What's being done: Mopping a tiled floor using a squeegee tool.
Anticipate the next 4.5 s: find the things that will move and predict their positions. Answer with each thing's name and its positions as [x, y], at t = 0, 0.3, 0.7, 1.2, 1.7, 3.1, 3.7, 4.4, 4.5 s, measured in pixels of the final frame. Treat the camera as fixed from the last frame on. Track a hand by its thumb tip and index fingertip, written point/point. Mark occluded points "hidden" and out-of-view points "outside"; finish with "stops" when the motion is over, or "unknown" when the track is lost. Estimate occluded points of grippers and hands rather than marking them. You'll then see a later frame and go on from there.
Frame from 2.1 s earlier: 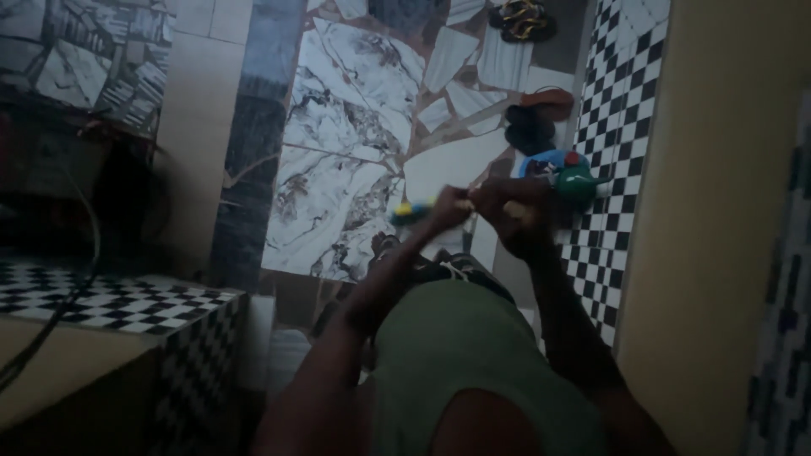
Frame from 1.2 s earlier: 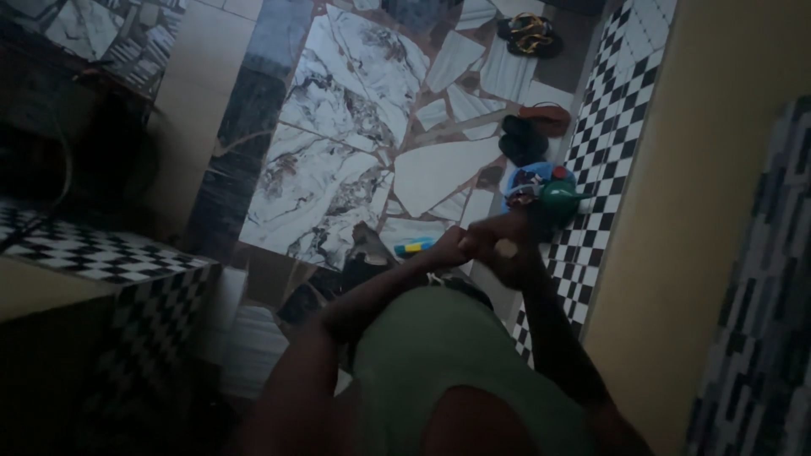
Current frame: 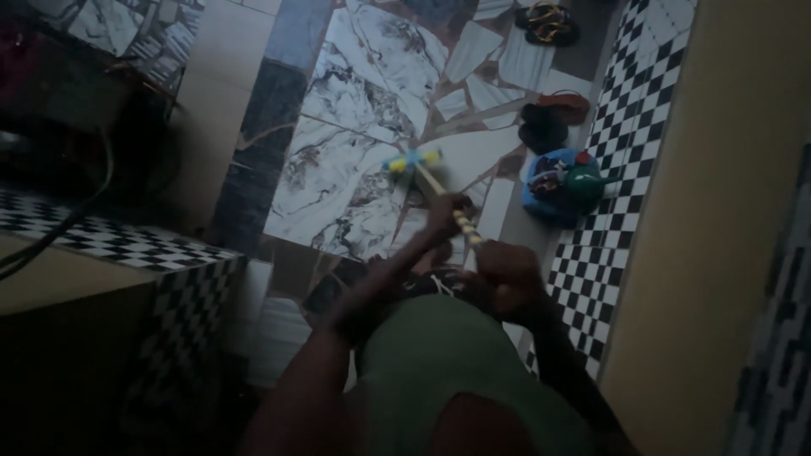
blue and yellow squeegee with striped handle: [452, 209] [454, 255] [432, 214] [441, 266] [425, 225] [483, 261] [522, 260] [542, 284] [548, 294]
left hand: [474, 214]/[469, 209] [479, 266]/[475, 257] [454, 223]/[451, 220] [460, 277]/[463, 273] [458, 225]/[449, 231] [502, 249]/[491, 262] [522, 242]/[521, 248] [533, 263]/[528, 259] [536, 276]/[535, 270]
right hand: [463, 277]/[483, 275] [470, 268]/[482, 275] [440, 290]/[451, 291] [428, 272]/[439, 261] [433, 287]/[445, 289] [514, 265]/[506, 245] [567, 308]/[560, 287] [604, 347]/[599, 328] [616, 364]/[615, 335]

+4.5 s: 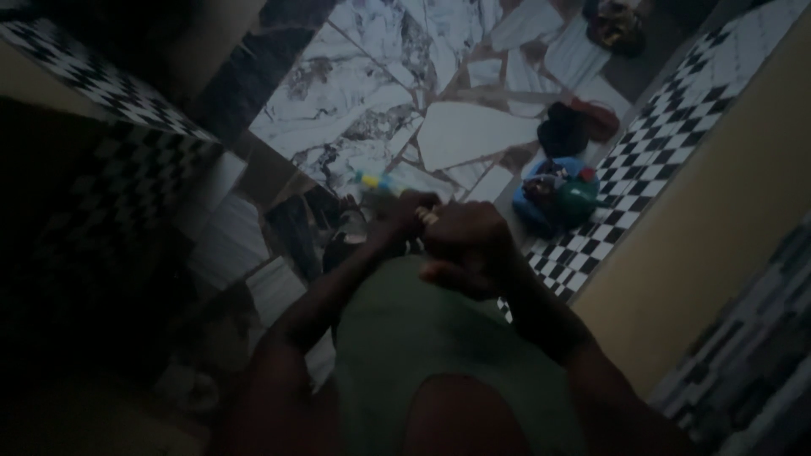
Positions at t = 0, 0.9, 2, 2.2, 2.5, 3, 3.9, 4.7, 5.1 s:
blue and yellow squeegee with striped handle: [418, 210] [425, 178] [422, 165] [414, 171] [425, 141] [442, 154] [449, 147] [432, 90] [429, 113]
left hand: [431, 208]/[435, 205] [438, 175]/[436, 171] [440, 168]/[428, 171] [429, 178]/[420, 178] [452, 148]/[442, 147] [458, 153]/[457, 152] [464, 150]/[468, 145] [454, 110]/[452, 108] [455, 130]/[466, 116]
right hand: [420, 259]/[435, 238] [427, 214]/[439, 183] [486, 112]/[492, 133] [477, 103]/[483, 124] [444, 113]/[457, 122] [459, 171]/[466, 146] [466, 164]/[473, 136] [465, 124]/[453, 109] [430, 76]/[442, 68]

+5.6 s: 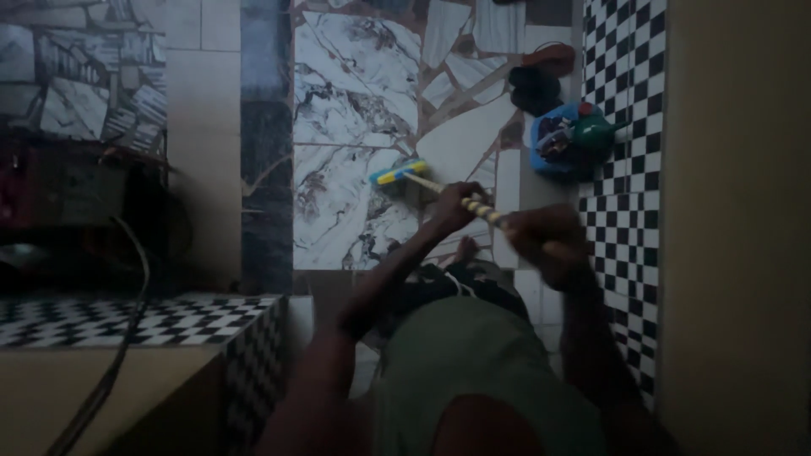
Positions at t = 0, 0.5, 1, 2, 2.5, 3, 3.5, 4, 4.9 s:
blue and yellow squeegee with striped handle: [463, 200] [522, 213] [486, 161] [533, 141] [526, 142] [512, 150] [504, 115] [534, 163] [491, 125]
left hand: [482, 198]/[476, 192] [536, 220]/[541, 209] [492, 173]/[492, 166] [536, 144]/[533, 138] [537, 140]/[525, 131] [510, 154]/[509, 140] [508, 155]/[479, 119] [517, 180]/[494, 141] [497, 119]/[484, 110]
right hand: [548, 242]/[518, 236] [500, 189]/[511, 194] [562, 168]/[558, 176] [625, 88]/[598, 96] [568, 151]/[572, 147] [574, 122]/[569, 126] [566, 159]/[564, 151] [572, 146]/[565, 150] [561, 173]/[565, 171]

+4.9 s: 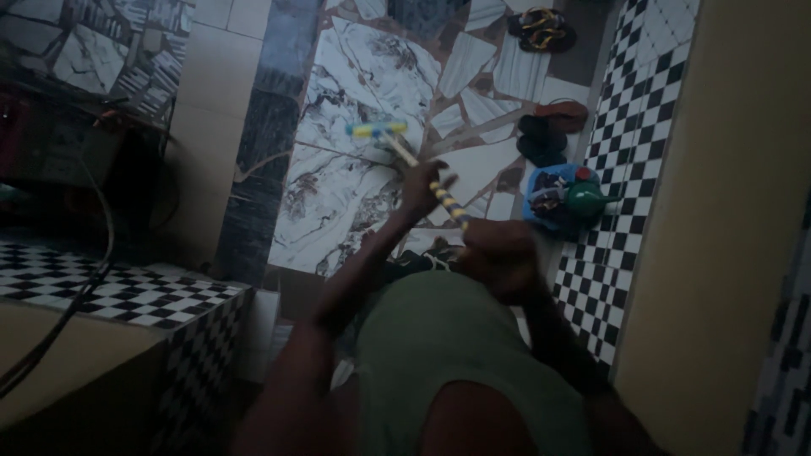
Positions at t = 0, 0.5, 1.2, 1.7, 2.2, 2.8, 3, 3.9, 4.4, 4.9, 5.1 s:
blue and yellow squeegee with striped handle: [432, 184] [431, 215] [380, 184] [369, 177] [384, 176] [401, 125] [427, 121] [456, 76] [482, 141] [451, 98] [448, 99]
left hand: [453, 176]/[442, 165] [456, 216]/[454, 215] [412, 194]/[416, 184] [407, 194]/[405, 188] [417, 192]/[420, 184] [434, 140]/[432, 139] [458, 130]/[450, 131] [477, 75]/[469, 73] [501, 156]/[496, 158] [464, 109]/[462, 103] [463, 103]/[460, 97]
right hand: [463, 248]/[472, 246] [446, 205]/[455, 211] [362, 224]/[384, 202] [328, 173]/[340, 175] [390, 176]/[391, 175] [406, 140]/[412, 142] [455, 123]/[460, 114] [506, 127]/[508, 122] [506, 88]/[514, 90] [484, 132]/[499, 130] [509, 122]/[517, 124]

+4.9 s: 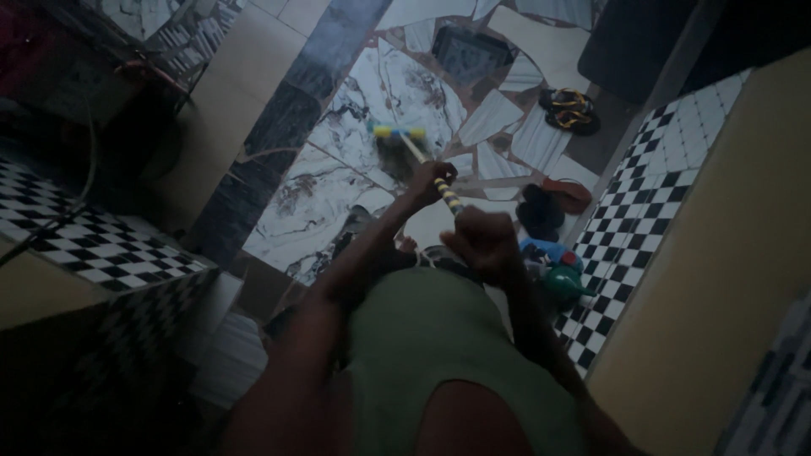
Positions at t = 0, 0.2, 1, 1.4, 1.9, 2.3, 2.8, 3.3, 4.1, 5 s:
blue and yellow squeegee with striped handle: [437, 179] [430, 185] [373, 152] [325, 168] [315, 140] [296, 129] [284, 123] [283, 110] [315, 72] [314, 67]
left hand: [452, 183]/[452, 177] [450, 182]/[449, 176] [403, 156]/[404, 150] [365, 185]/[364, 180] [358, 164]/[359, 155] [342, 153]/[347, 144] [331, 154]/[338, 149] [328, 147]/[332, 142] [356, 115]/[361, 103] [354, 98]/[359, 86]
right hand: [450, 235]/[465, 236] [468, 245]/[478, 244] [359, 203]/[380, 201] [372, 133]/[376, 134] [333, 124]/[335, 114] [277, 137]/[289, 145] [262, 64]/[276, 70] [294, 44]/[306, 58] [289, 29]/[310, 40] [288, 18]/[305, 37]

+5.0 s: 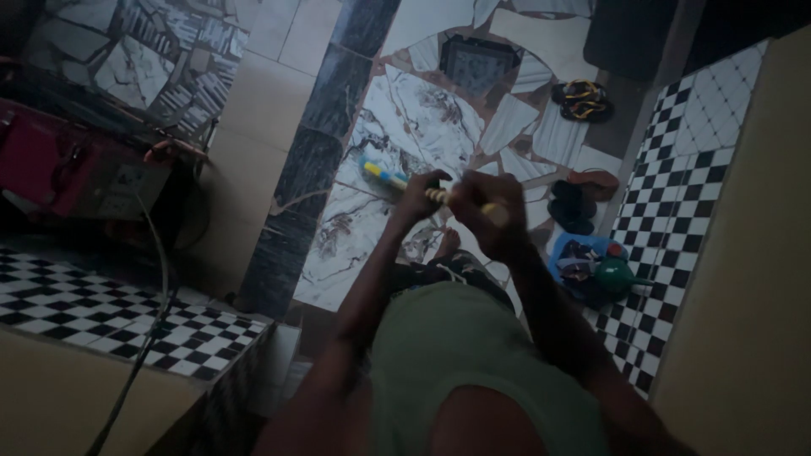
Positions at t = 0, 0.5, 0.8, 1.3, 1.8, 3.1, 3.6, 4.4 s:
blue and yellow squeegee with striped handle: [427, 193] [379, 226] [390, 191] [429, 195] [433, 193] [448, 189] [470, 185] [537, 232]
left hand: [445, 193]/[447, 179] [388, 223]/[388, 216] [404, 189]/[405, 182] [450, 197]/[453, 184] [459, 187]/[460, 179] [470, 197]/[474, 183] [480, 194]/[488, 169] [541, 231]/[531, 235]
right hand: [449, 196]/[461, 204] [436, 170]/[437, 182] [436, 156]/[444, 176] [491, 194]/[489, 192] [423, 198]/[435, 198] [510, 201]/[491, 197] [515, 203]/[494, 205] [595, 225]/[590, 231]

